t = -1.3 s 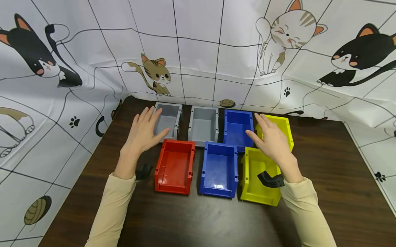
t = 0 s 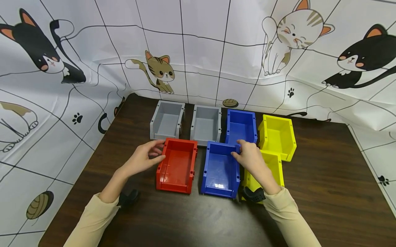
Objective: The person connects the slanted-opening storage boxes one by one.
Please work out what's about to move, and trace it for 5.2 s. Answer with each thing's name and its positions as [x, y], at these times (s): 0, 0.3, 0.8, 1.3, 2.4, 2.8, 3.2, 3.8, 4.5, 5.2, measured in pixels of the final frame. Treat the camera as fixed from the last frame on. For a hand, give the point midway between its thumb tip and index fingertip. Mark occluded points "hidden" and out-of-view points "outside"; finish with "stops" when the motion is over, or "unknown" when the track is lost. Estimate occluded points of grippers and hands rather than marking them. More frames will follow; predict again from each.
blue plastic storage bin: [221, 169] [221, 169] [220, 169] [220, 169] [218, 162] [216, 162] [215, 163] [212, 162] stops
right hand: [232, 147] [231, 147] [232, 149] [230, 149] [230, 141] [228, 142] [228, 143] [226, 145] [226, 145] [187, 153]

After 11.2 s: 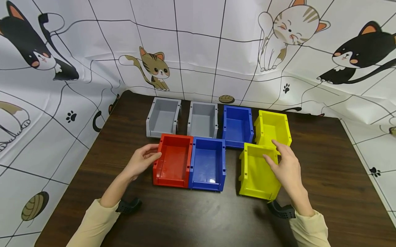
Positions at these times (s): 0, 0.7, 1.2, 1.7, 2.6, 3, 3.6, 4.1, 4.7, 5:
yellow plastic storage bin: [260, 172] [259, 171] [260, 171] [259, 168] [250, 161] [247, 161] [247, 161] [246, 162] [246, 161] [243, 164]
right hand: [266, 148] [272, 157] [273, 157] [272, 153] [262, 145] [260, 146] [257, 140] [229, 145] [223, 147] [218, 150]

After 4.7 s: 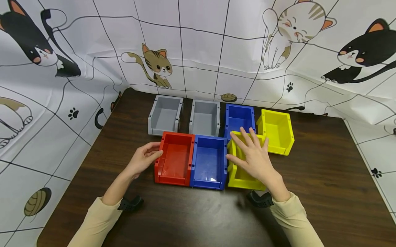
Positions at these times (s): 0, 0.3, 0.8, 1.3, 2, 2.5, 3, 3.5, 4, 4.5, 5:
yellow plastic storage bin: [275, 131] [275, 131] [275, 131] [275, 131] [275, 131] [275, 131] [275, 132] [275, 132] [282, 134] [289, 139] [289, 149]

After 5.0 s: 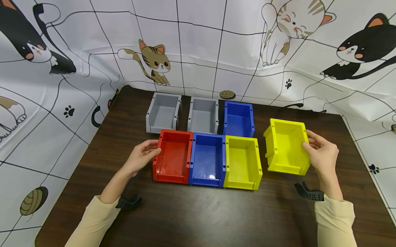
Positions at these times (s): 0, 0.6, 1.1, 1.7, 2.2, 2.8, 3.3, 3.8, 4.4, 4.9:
yellow plastic storage bin: [288, 146] [285, 159] [283, 161] [282, 162] [281, 162] [280, 163] hidden hidden [276, 166] [277, 167]
right hand: [303, 136] [300, 147] [297, 149] [290, 144] [262, 145] [258, 147] unknown

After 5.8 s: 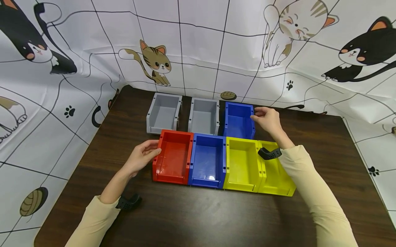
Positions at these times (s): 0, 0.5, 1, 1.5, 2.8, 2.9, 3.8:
blue plastic storage bin: [239, 121] [239, 122] [241, 122] [259, 120] [319, 131] [320, 134] [319, 165]
right hand: [251, 113] [248, 114] [250, 113] [272, 109] [333, 122] [335, 123] [332, 151]

